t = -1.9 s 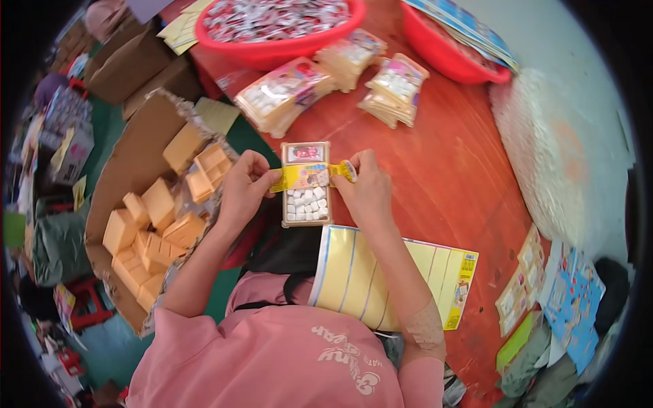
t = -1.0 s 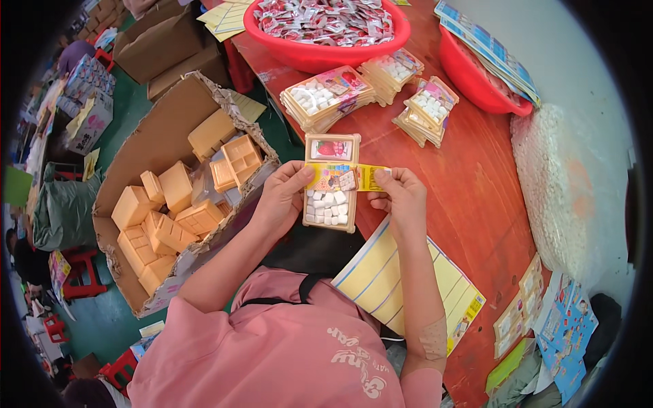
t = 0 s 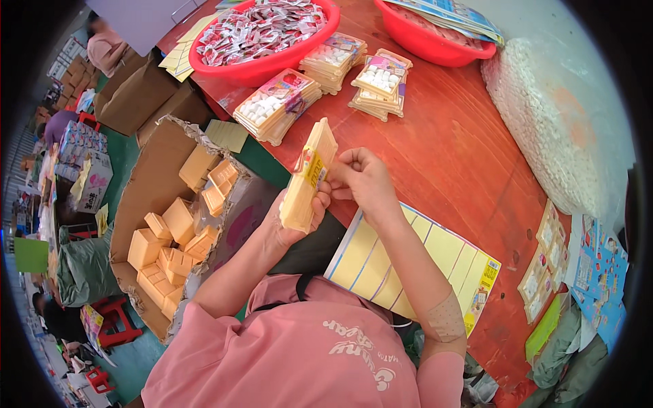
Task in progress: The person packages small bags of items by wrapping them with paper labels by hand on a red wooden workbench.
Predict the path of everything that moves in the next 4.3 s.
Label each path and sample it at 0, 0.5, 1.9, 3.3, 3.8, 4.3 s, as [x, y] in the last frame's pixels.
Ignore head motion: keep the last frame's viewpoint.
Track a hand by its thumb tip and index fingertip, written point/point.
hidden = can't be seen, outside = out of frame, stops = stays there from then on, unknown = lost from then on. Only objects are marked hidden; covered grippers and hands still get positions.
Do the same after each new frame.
tan plastic candy tray: [308, 175] [361, 126] [384, 71] stops
yellow label strip: [311, 167] [365, 116] [387, 64] stops
tan plastic candy tray: hidden hidden [490, 182] [473, 176] stops
yellow label strip: [480, 298] [480, 298] [480, 298] [480, 247] [462, 288] [461, 307]
yellow label backing sheet: [411, 267] [411, 267] [416, 278] [386, 272] [395, 276] [404, 279]
left hand: [301, 169]/[323, 175] [344, 106]/[351, 105] [451, 276]/[461, 250] [468, 249]/[465, 247] [469, 253]/[469, 251] [465, 265]/[454, 258]
right hand: [328, 165]/[337, 162] [395, 172]/[395, 176] [465, 184]/[496, 181] [477, 254]/[478, 252] [484, 267]/[481, 266] [476, 275]/[484, 263]

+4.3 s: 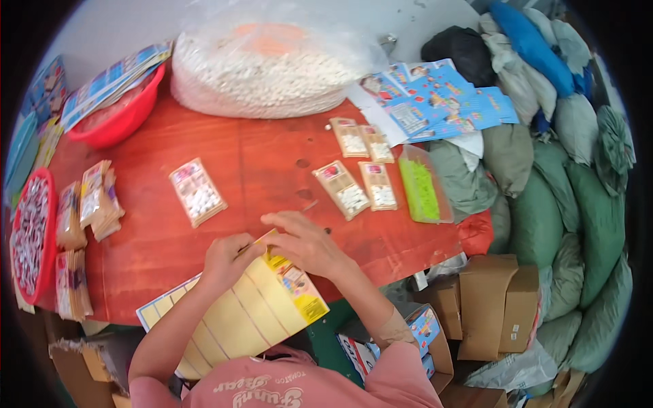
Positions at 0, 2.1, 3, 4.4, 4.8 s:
tan plastic candy tray: [197, 192] [202, 186] [150, 308] [141, 328] [134, 329]
yellow label strip: [294, 280] [196, 180] [140, 303] [132, 324] [126, 324]
yellow label backing sheet: [235, 309] [267, 280] stops
left hand: [262, 250]/[252, 254] [179, 191]/[170, 188] [132, 320]/[139, 318] [136, 323]/[148, 316] [129, 328]/[140, 317]
right hand: [277, 247]/[269, 235] [220, 166]/[231, 152] [149, 285]/[151, 265] [133, 317]/[144, 308] [132, 323]/[135, 309]

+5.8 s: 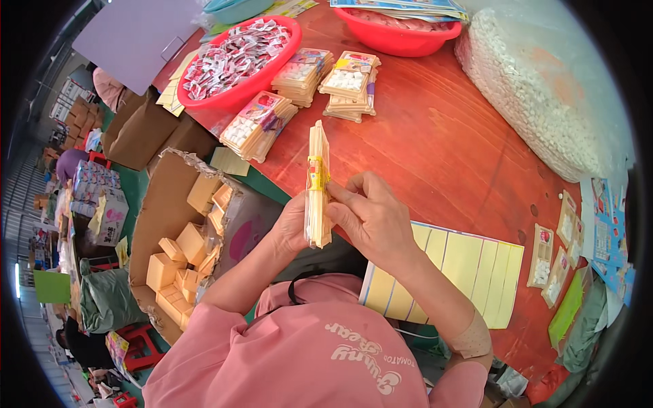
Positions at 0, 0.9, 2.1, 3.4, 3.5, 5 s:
tan plastic candy tray: [318, 185] [317, 195] [332, 205] [406, 103] stops
yellow label strip: [317, 174] [321, 188] [334, 195] [407, 96] stops
yellow label backing sheet: [443, 273] [443, 273] [443, 273] [445, 278] [451, 285] [153, 29]
left hand: [313, 179]/[331, 181] [317, 194]/[340, 208] [335, 199]/[347, 212] [435, 172]/[436, 153] [436, 175]/[437, 156] [153, 56]/[149, 49]
right hand: [328, 211]/[336, 188] [349, 196]/[353, 189] [349, 204]/[364, 192] [455, 324]/[460, 308] [464, 324]/[469, 311] [427, 253]/[425, 244]

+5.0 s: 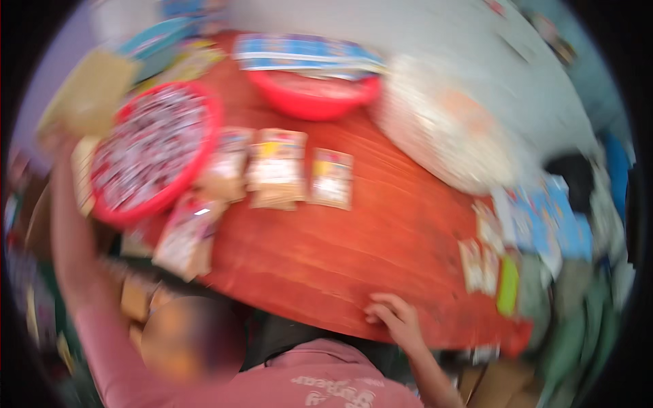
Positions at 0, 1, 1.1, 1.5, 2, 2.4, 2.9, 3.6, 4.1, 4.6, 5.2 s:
multicolored label sheet: [308, 51] [308, 51] [308, 51] [308, 51] [308, 51] [316, 63] [312, 65] [381, 236] [346, 262] [347, 272] [371, 281]
right hand: [374, 305]/[370, 297] [477, 298]/[479, 291] [497, 323]/[498, 318] [489, 389]/[490, 385] [443, 318]/[444, 314] [428, 320]/[429, 315] [428, 315]/[429, 310] [492, 244]/[458, 238] [421, 217]/[425, 210] [414, 223]/[417, 221] [454, 302]/[461, 276]

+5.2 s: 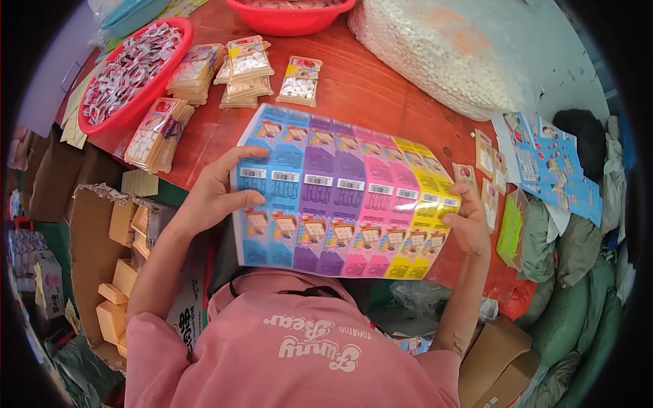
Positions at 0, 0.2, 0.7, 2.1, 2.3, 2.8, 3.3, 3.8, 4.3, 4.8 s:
multicolored label sheet: [347, 189] [359, 183] [358, 233] [370, 250] stops
blue label strip: hidden hidden hidden [423, 324] [434, 280] [462, 284] [428, 155] [415, 152] [403, 152] [405, 147]
tan plastic candy tray: [465, 180] [465, 180] [465, 180] [465, 180] [465, 180] [431, 168] [412, 157] stops
left hand: [260, 191]/[260, 150] [257, 173]/[263, 138] [309, 179]/[306, 178] [345, 168]/[345, 155] [439, 206]/[455, 182] [432, 198]/[446, 184] [396, 122]/[392, 118] [393, 147]/[388, 135] [382, 149]/[379, 143] [389, 141]/[395, 143]
right hand: [441, 218]/[448, 190] [449, 226]/[460, 200] [444, 215]/[450, 206] [470, 298]/[482, 301] [460, 275]/[472, 273] [496, 255]/[499, 254] [461, 152]/[465, 153] [429, 153]/[443, 152] [415, 154]/[429, 152] [420, 151]/[423, 151]

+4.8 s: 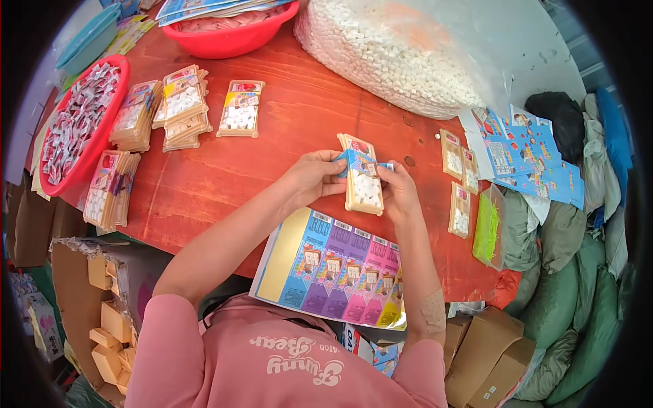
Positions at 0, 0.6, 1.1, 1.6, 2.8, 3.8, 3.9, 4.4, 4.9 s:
multicolored label sheet: [335, 269] [335, 269] [335, 269] [335, 269] [335, 269] [335, 269] [341, 277] [348, 282] [353, 290]
blue label strip: [361, 164] [351, 159] [344, 155] [300, 151] [283, 155] [247, 94] stops
tan plastic candy tray: [362, 175] [345, 167] [336, 158] [296, 162] [280, 165] [245, 103] stops
left hand: [343, 160]/[350, 161] [325, 154]/[317, 139] [313, 153]/[313, 155] [274, 148]/[294, 149] [262, 136]/[277, 145] [288, 159]/[293, 139] [323, 224]/[331, 194] [321, 235]/[316, 229] [323, 244]/[318, 238]
right hand: [378, 165]/[382, 163] [369, 155]/[377, 150] [361, 149]/[378, 148] [335, 141]/[330, 146] [304, 160]/[311, 152] [402, 228]/[405, 219] [395, 247]/[399, 235] [418, 236]/[428, 223] [453, 173]/[465, 161]

